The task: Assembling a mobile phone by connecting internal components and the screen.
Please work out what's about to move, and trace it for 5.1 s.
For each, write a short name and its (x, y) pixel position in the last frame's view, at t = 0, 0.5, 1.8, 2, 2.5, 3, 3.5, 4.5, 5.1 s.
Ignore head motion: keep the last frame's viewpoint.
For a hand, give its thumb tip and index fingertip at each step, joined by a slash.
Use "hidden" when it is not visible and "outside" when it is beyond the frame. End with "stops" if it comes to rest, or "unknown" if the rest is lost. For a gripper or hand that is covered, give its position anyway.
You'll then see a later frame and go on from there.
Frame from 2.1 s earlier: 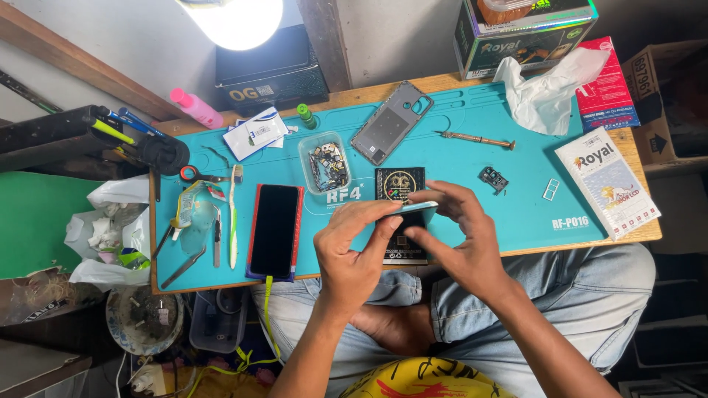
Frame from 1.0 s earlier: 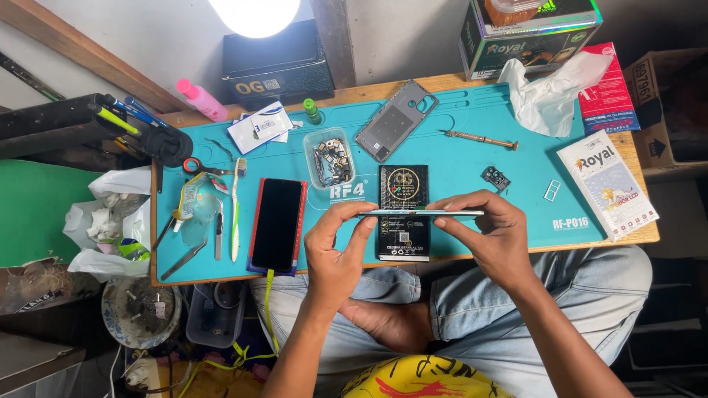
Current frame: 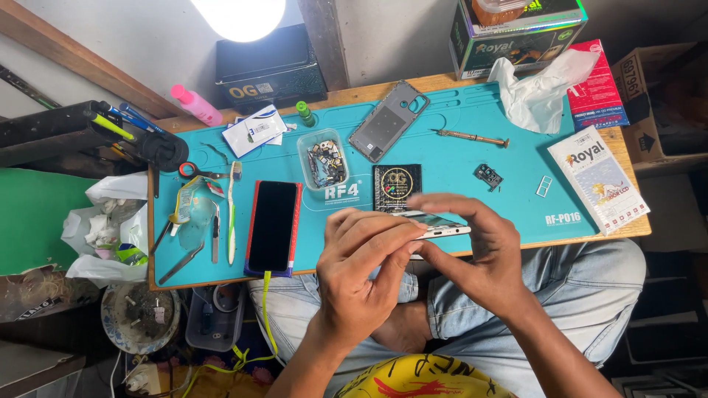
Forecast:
smartphone without back cover: (426, 228) (419, 212) (409, 249) (409, 250) (412, 242) (436, 225) (441, 220) stops
left hand: (419, 244)/(425, 230) (418, 275)/(436, 264) (407, 227)/(404, 229) (405, 228)/(405, 229) (412, 224)/(408, 219) (378, 218)/(405, 203) (345, 201)/(359, 197) (349, 203)/(364, 203) (350, 202)/(364, 201)
right hand: (419, 254)/(425, 209) (440, 233)/(428, 197) (434, 238)/(427, 227) (434, 238)/(426, 227) (420, 245)/(425, 209) (445, 217)/(420, 188) (472, 186)/(422, 200) stops

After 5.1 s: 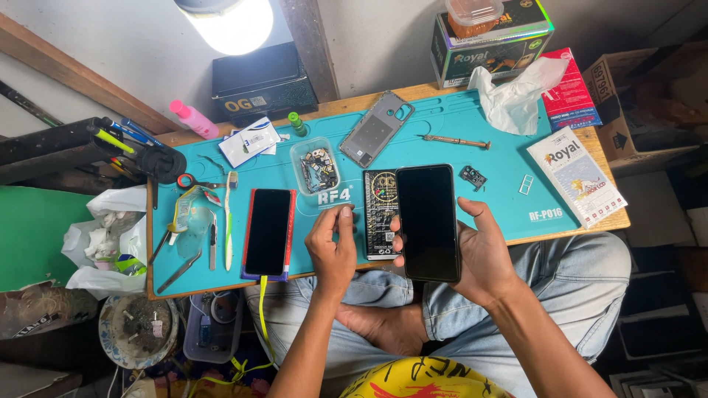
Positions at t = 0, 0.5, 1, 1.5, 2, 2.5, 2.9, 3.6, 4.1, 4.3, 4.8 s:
smartphone without back cover: (428, 223) (426, 206) (426, 224) (383, 235) (381, 186) (355, 198) (379, 187) (586, 269) (552, 177) (490, 166) (429, 175)
flat black OG package: (383, 213) (383, 213) (383, 213) (383, 213) (383, 213) (383, 213) (383, 213) (440, 218) (421, 214) (416, 206) (401, 200)
left hand: (340, 207)/(354, 206) (343, 209)/(353, 209) (344, 216)/(349, 217) (335, 216)/(344, 219) (329, 215)/(334, 215) (476, 201)/(477, 196) (501, 181)/(504, 182) (505, 162)/(502, 164) (408, 187)/(406, 185) (405, 192)/(403, 184) (372, 225)/(364, 222)
right hand: (457, 188)/(406, 203) (429, 219)/(415, 194) (415, 235)/(419, 208) (379, 237)/(392, 209) (381, 209)/(389, 178) (395, 230)/(389, 222) (398, 249)/(397, 245) (602, 283)/(578, 261) (560, 197)/(564, 167) (497, 185)/(500, 157) (432, 192)/(440, 166)

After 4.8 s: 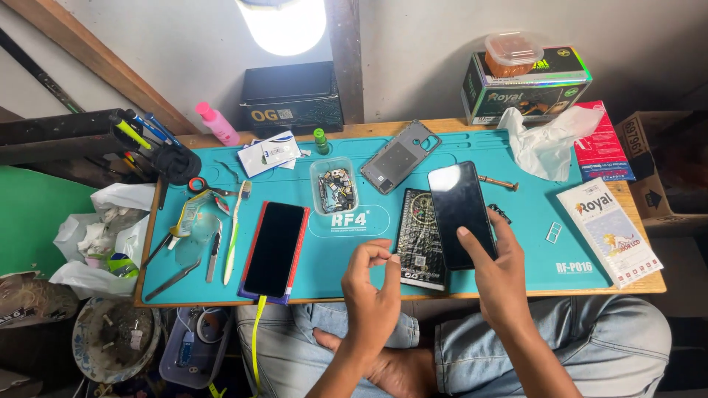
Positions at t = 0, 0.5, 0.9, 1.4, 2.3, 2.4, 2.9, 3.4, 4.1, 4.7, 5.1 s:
smartphone without back cover: (461, 216) (448, 234) (444, 243) (453, 244) (453, 244) (454, 244) (451, 243) (449, 243) (441, 242) stops
left hand: (397, 263)/(389, 259) (377, 251)/(379, 245) (391, 258)/(390, 247) (410, 256)/(413, 240) (432, 243)/(448, 219) (432, 244)/(448, 219) (431, 245)/(446, 221) (432, 243)/(447, 223) (428, 245)/(440, 225) (425, 243)/(435, 238) (424, 243)/(434, 238)
right hand: (464, 235)/(474, 207) (459, 250)/(459, 235) (454, 256)/(458, 241) (453, 260)/(455, 243) (450, 253)/(454, 242) (450, 252)/(454, 242) (450, 253)/(454, 243) (448, 253)/(452, 240) (451, 247)/(438, 244) stops

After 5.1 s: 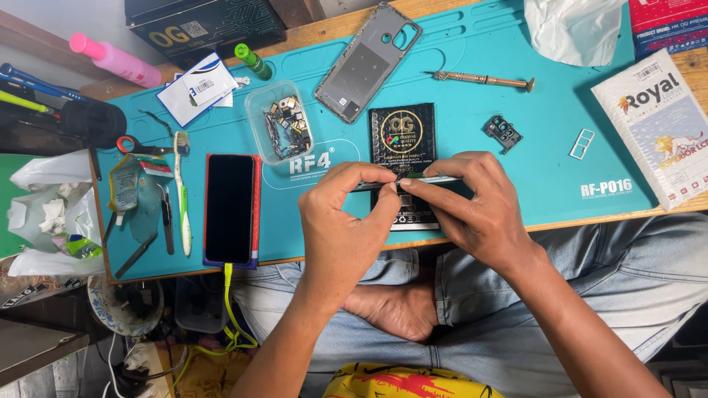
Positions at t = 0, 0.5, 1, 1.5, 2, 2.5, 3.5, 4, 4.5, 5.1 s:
left hand: (383, 188)/(394, 181) (387, 188)/(398, 181) (387, 189)/(398, 181) (389, 189)/(401, 180) (389, 192)/(400, 185) (388, 190)/(399, 181) (400, 189)/(401, 183) (387, 194)/(399, 185) (387, 193)/(393, 183) (385, 200)/(391, 188)

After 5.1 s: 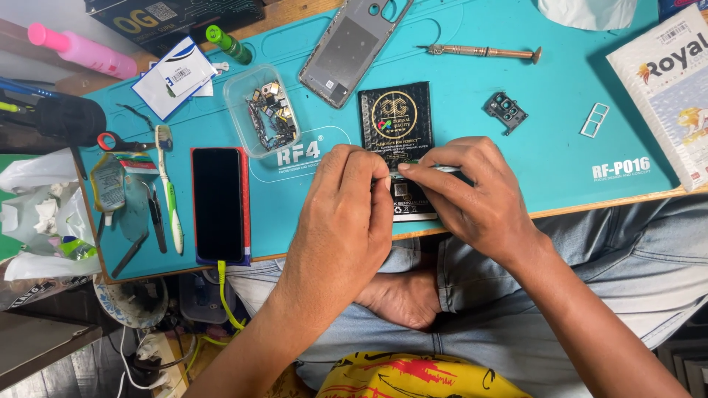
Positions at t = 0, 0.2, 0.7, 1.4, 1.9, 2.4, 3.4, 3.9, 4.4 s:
smartphone without back cover: (398, 174) (398, 173) (397, 174) (400, 173) (397, 178) (402, 176) (394, 162) (387, 112) (387, 116)
left hand: (380, 193)/(384, 181) (383, 191)/(385, 176) (383, 191)/(384, 176) (379, 188)/(375, 166) unknown
right hand: (424, 183)/(405, 167) (424, 184)/(405, 168) (422, 183)/(404, 168) (420, 186)/(399, 172) (424, 183)/(405, 172) (427, 187)/(408, 175) (425, 177)/(402, 162) (416, 131)/(396, 113) (417, 133)/(395, 115)

